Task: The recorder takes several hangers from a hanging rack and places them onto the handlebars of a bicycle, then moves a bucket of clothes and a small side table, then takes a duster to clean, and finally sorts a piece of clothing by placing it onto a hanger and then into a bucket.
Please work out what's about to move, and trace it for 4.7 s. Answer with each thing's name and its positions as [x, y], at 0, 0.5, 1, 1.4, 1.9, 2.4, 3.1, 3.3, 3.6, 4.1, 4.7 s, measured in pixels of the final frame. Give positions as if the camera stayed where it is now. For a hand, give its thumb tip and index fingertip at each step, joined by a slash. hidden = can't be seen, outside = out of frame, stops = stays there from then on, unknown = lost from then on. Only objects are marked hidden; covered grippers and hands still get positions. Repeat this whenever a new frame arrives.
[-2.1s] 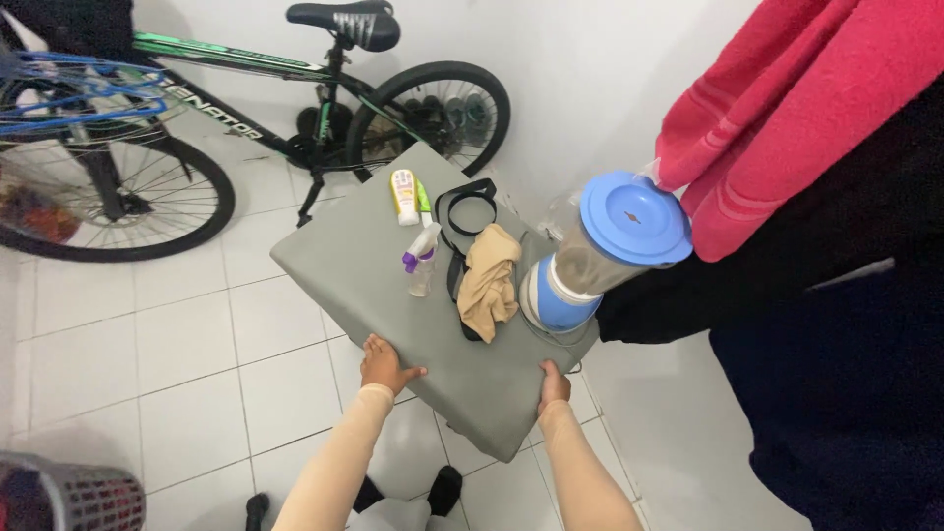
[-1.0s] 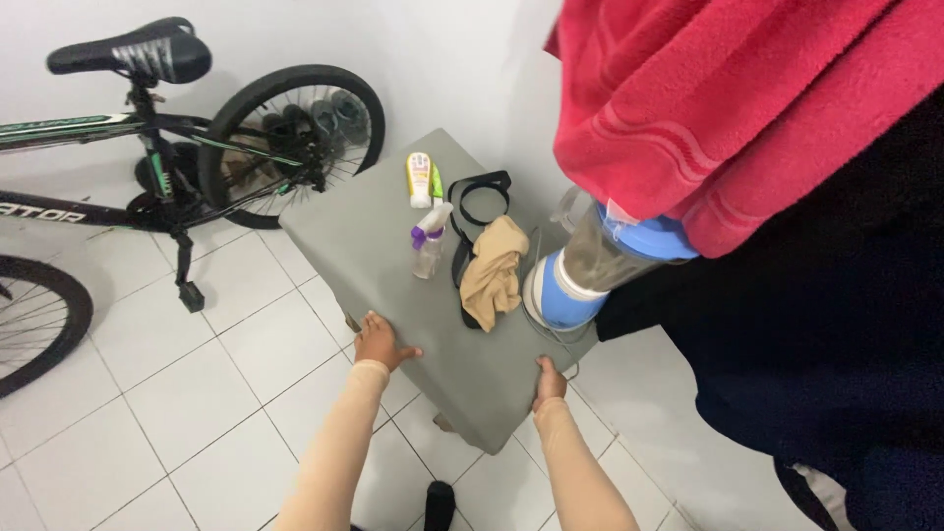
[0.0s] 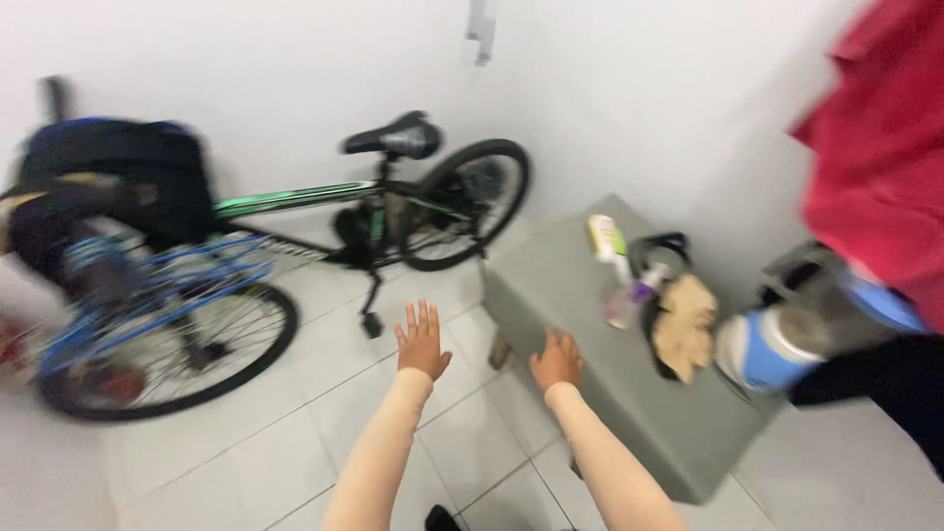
black and green bicycle: [302, 243] [302, 243] [302, 243] [296, 248] [285, 247] [247, 253] [227, 261] [222, 258] [218, 258] [203, 243] [192, 234]
left hand: [450, 355]/[431, 307] [174, 329]/[120, 275] [43, 308]/outside [33, 286]/[36, 316] [4, 271]/[11, 297] [18, 257]/[23, 280] outside outside outside outside outside
right hand: [534, 356]/[550, 331] [264, 326]/[256, 296] [139, 299]/[114, 279] [177, 238]/[160, 227] [206, 226]/[202, 210] [182, 224]/[170, 197] [200, 221]/[185, 214] [200, 219]/[184, 213] [200, 219]/[185, 212] [192, 213]/[175, 207] [192, 211]/[174, 202]

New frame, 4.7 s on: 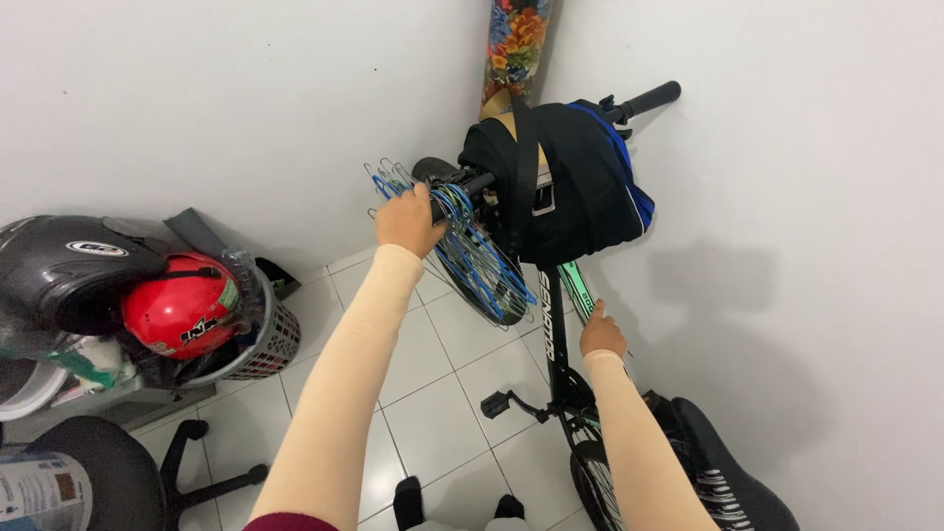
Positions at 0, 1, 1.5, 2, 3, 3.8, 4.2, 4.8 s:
black and green bicycle: [568, 324] [512, 381] stops
left hand: [443, 223]/[417, 202] [331, 254]/[311, 206] [61, 383]/outside outside outside unknown
right hand: [595, 329]/[604, 302] [335, 254]/[313, 201] [106, 350]/[57, 296] [48, 463]/outside outside unknown

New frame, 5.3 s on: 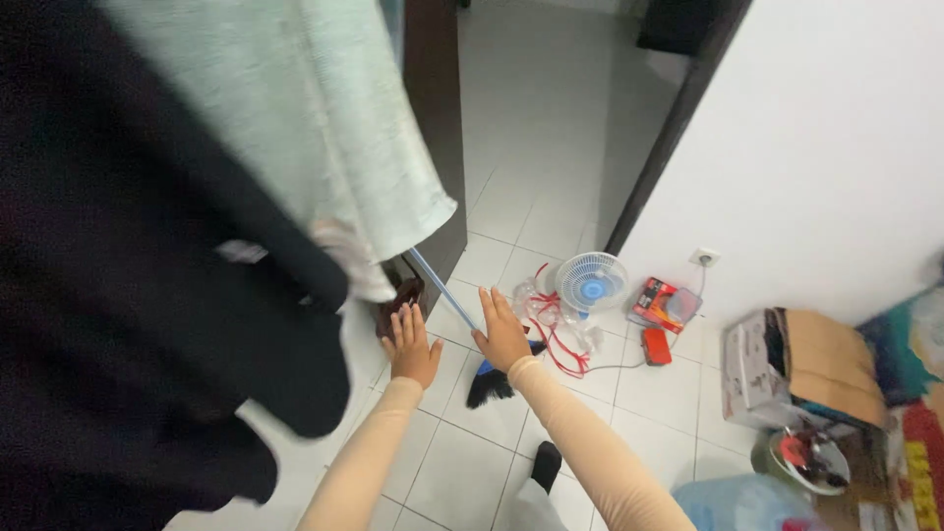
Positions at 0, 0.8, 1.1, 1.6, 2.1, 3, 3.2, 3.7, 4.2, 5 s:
blue broom with black bristles: [465, 317] [429, 316] [433, 331] [517, 317] [629, 387] outside outside outside hidden hidden
left hand: [440, 343]/[415, 309] [405, 268]/[370, 273] [409, 280]/[408, 291] [525, 286]/[521, 285] [686, 385]/[667, 390] outside outside unknown
right hand: [474, 335]/[482, 288] [458, 259]/[452, 225] [459, 266]/[455, 235] [511, 237]/[518, 229] [760, 306]/[759, 318] outside unknown

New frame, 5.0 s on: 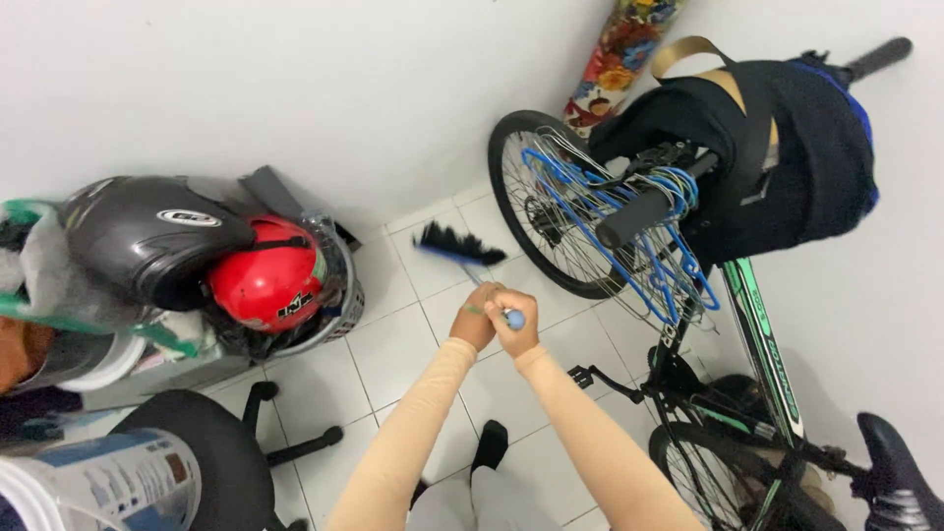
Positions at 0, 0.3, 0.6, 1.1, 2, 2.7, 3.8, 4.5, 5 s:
blue broom with black bristles: [479, 280] [434, 292] [403, 290] [412, 343] [487, 270] [478, 356] [476, 429] outside outside
left hand: [496, 311]/[500, 292] [487, 306]/[485, 286] [435, 311]/[439, 292] [453, 344]/[447, 333] [500, 326]/[488, 288] [510, 308]/[507, 306] [500, 388]/[484, 385] [520, 464]/[508, 455] outside
right hand: [483, 299]/[499, 323] [459, 285]/[477, 319] [407, 319]/[414, 330] [426, 348]/[440, 359] [495, 274]/[499, 284] [533, 258]/[545, 292] [479, 394]/[496, 400] outside outside

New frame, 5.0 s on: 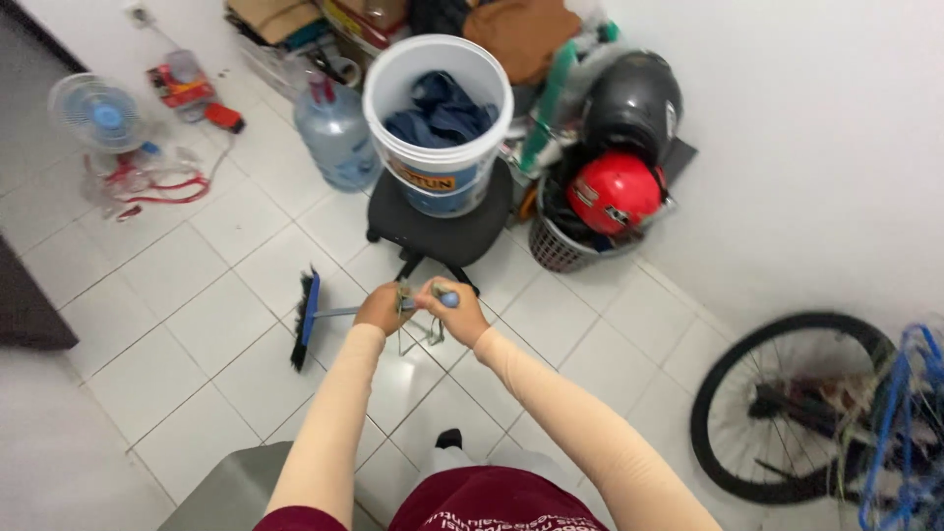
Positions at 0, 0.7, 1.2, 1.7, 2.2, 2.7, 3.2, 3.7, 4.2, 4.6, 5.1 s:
blue broom with black bristles: [361, 310] [354, 182] [342, 139] [338, 122] [356, 120] [371, 143] [366, 197] [456, 230] [564, 260] [596, 277] [615, 258]
white bucket of clothes: [438, 121] [438, 121] [437, 21] [414, 12] [456, 40] [500, 118] [528, 205] [635, 266] [776, 312] [804, 318] [838, 271]
black wheeled office chair: [440, 229] [440, 229] [440, 229] [427, 130] [457, 160] [485, 233] [496, 298] [575, 336] [681, 353] [696, 346] [713, 299]
left hand: [416, 310]/[408, 300] [399, 153]/[395, 144] [400, 91]/[379, 84] [391, 80]/[380, 34] [416, 78]/[404, 49] [439, 119]/[429, 77] [437, 176]/[439, 130] [536, 219]/[539, 180] [653, 261]/[660, 239] [679, 277]/[686, 254] [711, 257]/[749, 242]
right hand: [413, 301]/[424, 308] [490, 152]/[498, 122] [438, 82]/[442, 55] [439, 60]/[439, 58] [483, 88]/[479, 78] [511, 143]/[510, 135] [505, 207]/[505, 202] [590, 253]/[590, 245] [715, 304]/[729, 284] [695, 298]/[704, 291] [727, 279]/[745, 272]

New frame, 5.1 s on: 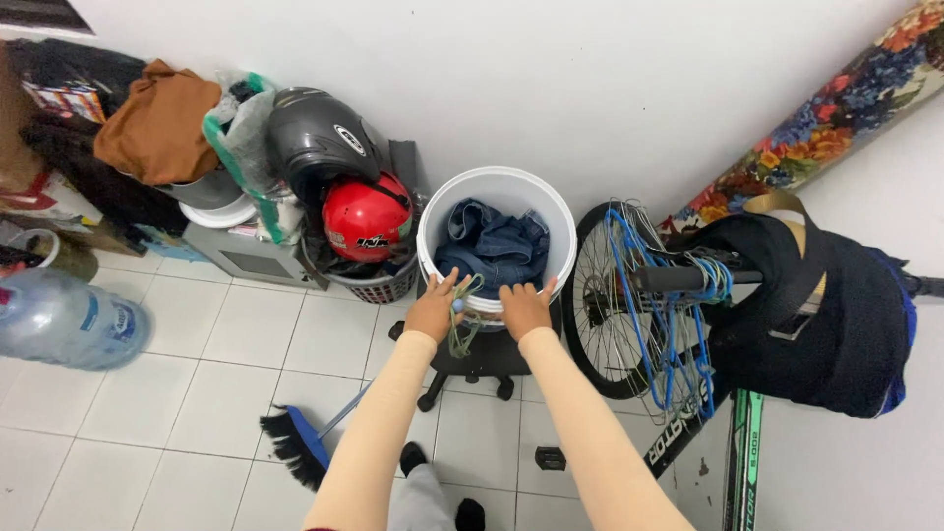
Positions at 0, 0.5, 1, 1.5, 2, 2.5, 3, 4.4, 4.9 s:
blue broom with black bristles: [361, 395] [369, 310] [379, 280] [397, 279] [380, 293] [309, 357] [348, 338] [500, 396] [435, 411]
white bucket of clothes: [496, 243] [509, 198] [513, 181] [509, 177] [511, 166] [497, 173] stops
black wheeled office chair: [479, 350] [479, 293] [487, 273] [495, 269] [482, 265] stops
left hand: [457, 314]/[468, 277] [466, 253]/[475, 216] [471, 223]/[480, 188] [477, 212]/[483, 177] [462, 226]/[462, 215] [374, 346]/[375, 327] [399, 299]/[397, 303] [538, 373]/[537, 361] [458, 389]/[450, 382]
right hand: [502, 315]/[508, 296] [511, 253]/[517, 237] [515, 229]/[521, 213] [518, 219]/[523, 203] [511, 221]/[517, 181] [335, 309]/[340, 308] [358, 253]/[385, 278] [497, 382]/[499, 385] [430, 363]/[435, 384]

